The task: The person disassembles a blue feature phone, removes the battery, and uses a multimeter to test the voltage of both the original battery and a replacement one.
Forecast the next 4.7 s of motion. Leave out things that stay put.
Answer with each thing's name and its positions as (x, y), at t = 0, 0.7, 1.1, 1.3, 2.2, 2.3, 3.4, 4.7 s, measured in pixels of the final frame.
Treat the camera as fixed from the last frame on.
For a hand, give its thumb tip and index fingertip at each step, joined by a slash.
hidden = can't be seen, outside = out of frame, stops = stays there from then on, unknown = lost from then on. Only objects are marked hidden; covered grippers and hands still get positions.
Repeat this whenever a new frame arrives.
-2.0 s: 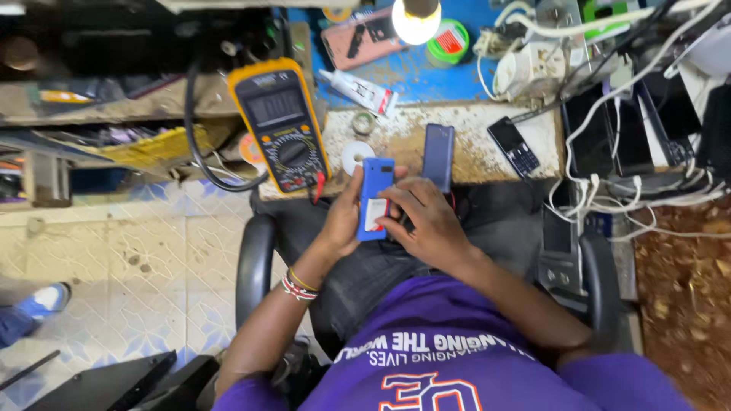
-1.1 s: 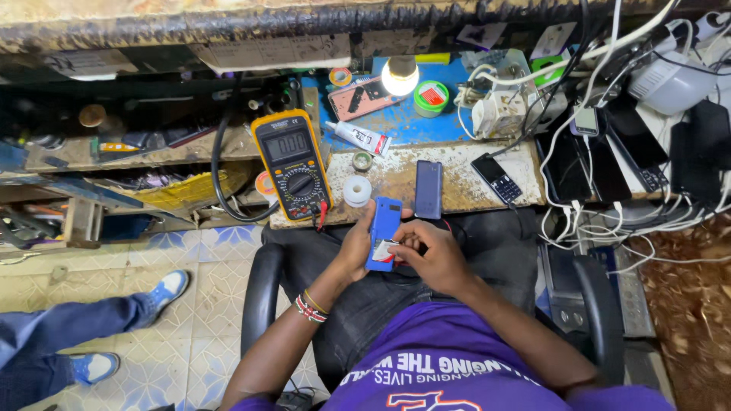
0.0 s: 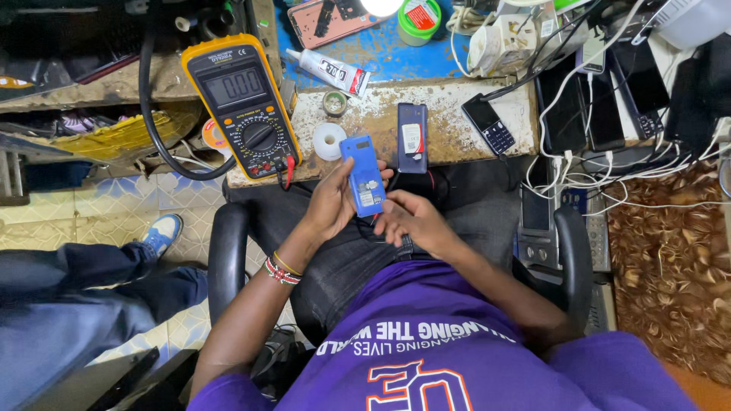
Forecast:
blue feature phone: (363, 175) (378, 157) (379, 161) (379, 161) (374, 143) stops
multimeter probe with red lead: hidden (384, 193) (384, 193) (384, 193) (384, 193) (384, 193) (392, 188) (494, 70)
left hand: (355, 169)/(374, 165) (379, 201)/(382, 195) (373, 200)/(383, 185) (375, 201)/(383, 186) (369, 189)/(374, 191) (370, 185)/(375, 191) (348, 219)/(341, 222) (367, 192)/(371, 167)
right hand: (385, 209)/(377, 211) (387, 199)/(380, 195) (388, 199)/(381, 192) (388, 200)/(382, 191) (399, 217)/(393, 210) (408, 216)/(402, 209) (385, 201)/(388, 194) (443, 150)/(444, 154)

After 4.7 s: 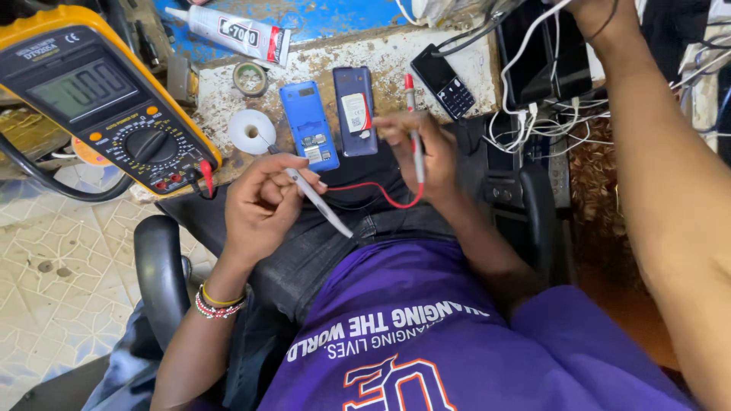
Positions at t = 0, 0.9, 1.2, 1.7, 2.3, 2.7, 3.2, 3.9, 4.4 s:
white and red phone battery: (355, 112) (363, 97) (366, 107) (343, 147) (345, 148) stops
multimeter probe with red lead: (416, 143) (364, 57) (423, 46) (362, 136) (387, 163) (391, 167) (442, 181) (439, 213) (402, 240)
multimeter probe with black lead: (316, 201) (248, 180) (259, 175) (258, 180) (301, 186) (305, 185) (312, 195) (318, 196) (322, 198)
left hand: (304, 197)/(304, 165) (283, 177)/(304, 156) (305, 174)/(310, 159) (308, 180)/(314, 164) (338, 176)/(343, 154) (340, 172)/(346, 149) (344, 178)/(349, 157) (348, 177)/(353, 157) (353, 178)/(354, 158)
right hand: (388, 137)/(390, 140) (356, 105)/(357, 77) (355, 113)/(365, 92) (344, 154)/(343, 142) (350, 158)/(346, 148) (354, 153)/(348, 137) (392, 159)/(399, 147) (381, 161)/(376, 151) (378, 161)/(371, 152)

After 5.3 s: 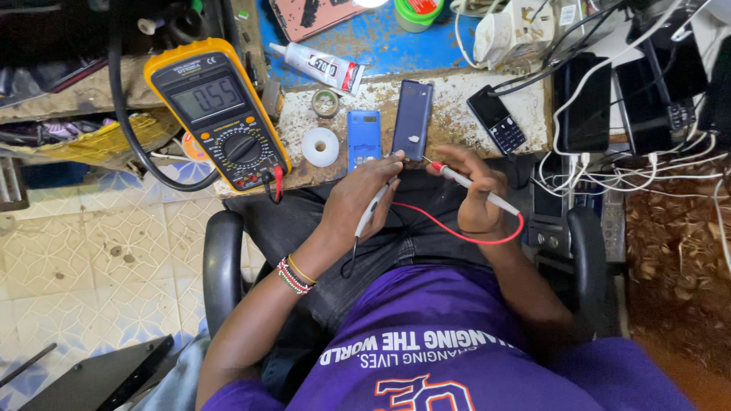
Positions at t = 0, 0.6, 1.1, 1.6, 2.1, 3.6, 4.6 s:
multimeter probe with red lead: (474, 186) (462, 195) (460, 193) stops
right hand: (493, 196)/(437, 154) (424, 185)/(423, 171) stops

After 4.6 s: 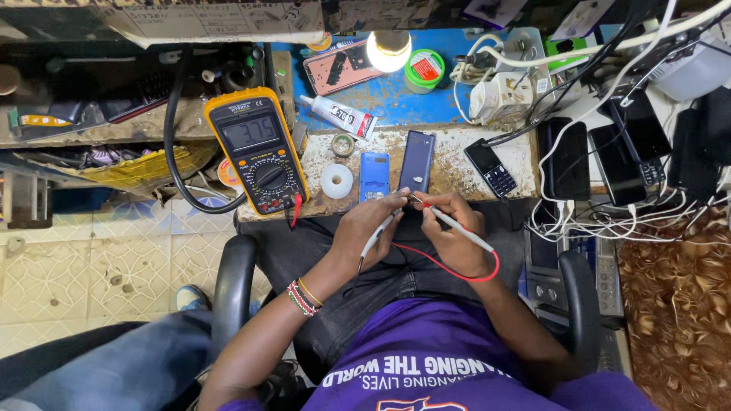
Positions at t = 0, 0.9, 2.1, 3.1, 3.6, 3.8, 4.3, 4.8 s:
white and red phone battery: (409, 199) (415, 194) (443, 182) stops
multimeter probe with red lead: (457, 226) (434, 234) hidden hidden hidden hidden (482, 236) (441, 214)
multimeter probe with black lead: (380, 231) (380, 230) hidden hidden hidden hidden (335, 269) (351, 251)
right hand: (429, 216)/(424, 206) (415, 207)/(415, 197) unknown

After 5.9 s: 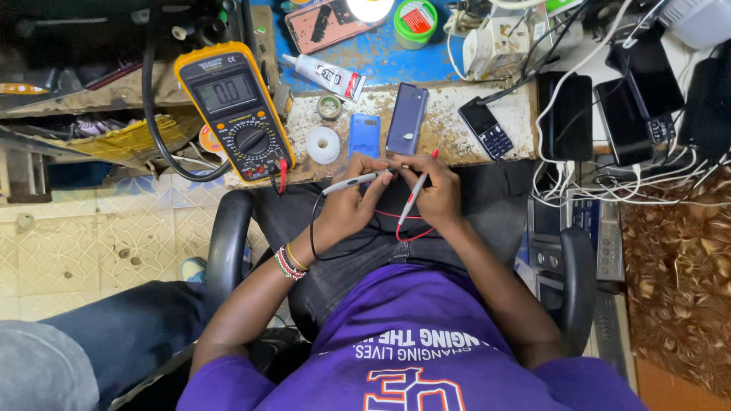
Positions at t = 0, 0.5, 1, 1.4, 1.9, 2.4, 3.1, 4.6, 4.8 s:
multimeter probe with red lead: (417, 188) (416, 189) (418, 191) (460, 195) (457, 191) (450, 192) stops
right hand: (399, 174)/(396, 166) (400, 175)/(398, 165) (402, 175)/(399, 165) (448, 181)/(431, 148) (420, 179)/(422, 172) (419, 177)/(419, 172) stops

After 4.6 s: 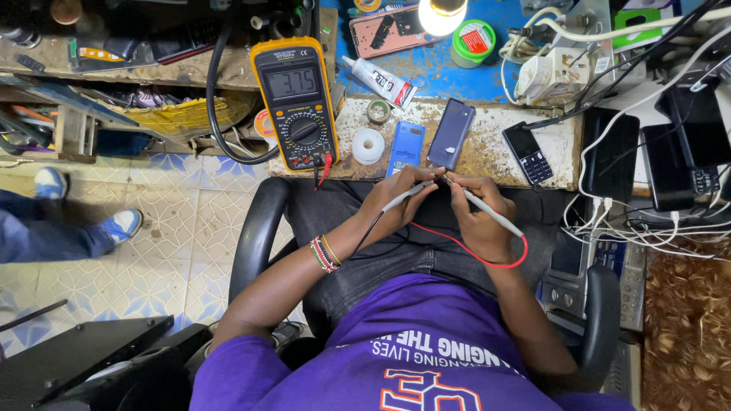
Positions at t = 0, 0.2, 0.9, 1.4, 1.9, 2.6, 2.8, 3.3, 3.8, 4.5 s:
blue feature phone: (407, 148) (407, 148) (407, 148) (407, 148) (407, 148) (407, 148) (406, 155) (431, 193) (435, 207) (435, 208)
white and red phone battery: (441, 178) (441, 178) (442, 178) (443, 178) (449, 172) (469, 162) stops
multimeter probe with red lead: (485, 208) (486, 208) (486, 207) (501, 211) (472, 213) (427, 218) (415, 213) (462, 240) (473, 267) (472, 269)
multimeter probe with black lead: (405, 195) (406, 195) (407, 195) (407, 195) (390, 189) (337, 163) (326, 164) (344, 186) (350, 197) (353, 199)
left hand: (439, 191)/(434, 183) (439, 191)/(435, 184) (439, 191)/(435, 184) (439, 192)/(435, 185) (429, 184)/(425, 172) (392, 152)/(390, 180) (376, 142)/(385, 167) (394, 163)/(404, 183) (400, 177)/(412, 193) (408, 180)/(415, 198)
right hand: (457, 190)/(457, 186) (458, 189)/(458, 186) (458, 189)/(458, 186) (467, 185)/(463, 184) (458, 183)/(462, 172) (412, 205)/(416, 187) (409, 192)/(408, 181) (435, 211)/(443, 194) (446, 238)/(449, 228) (451, 242)/(450, 232)

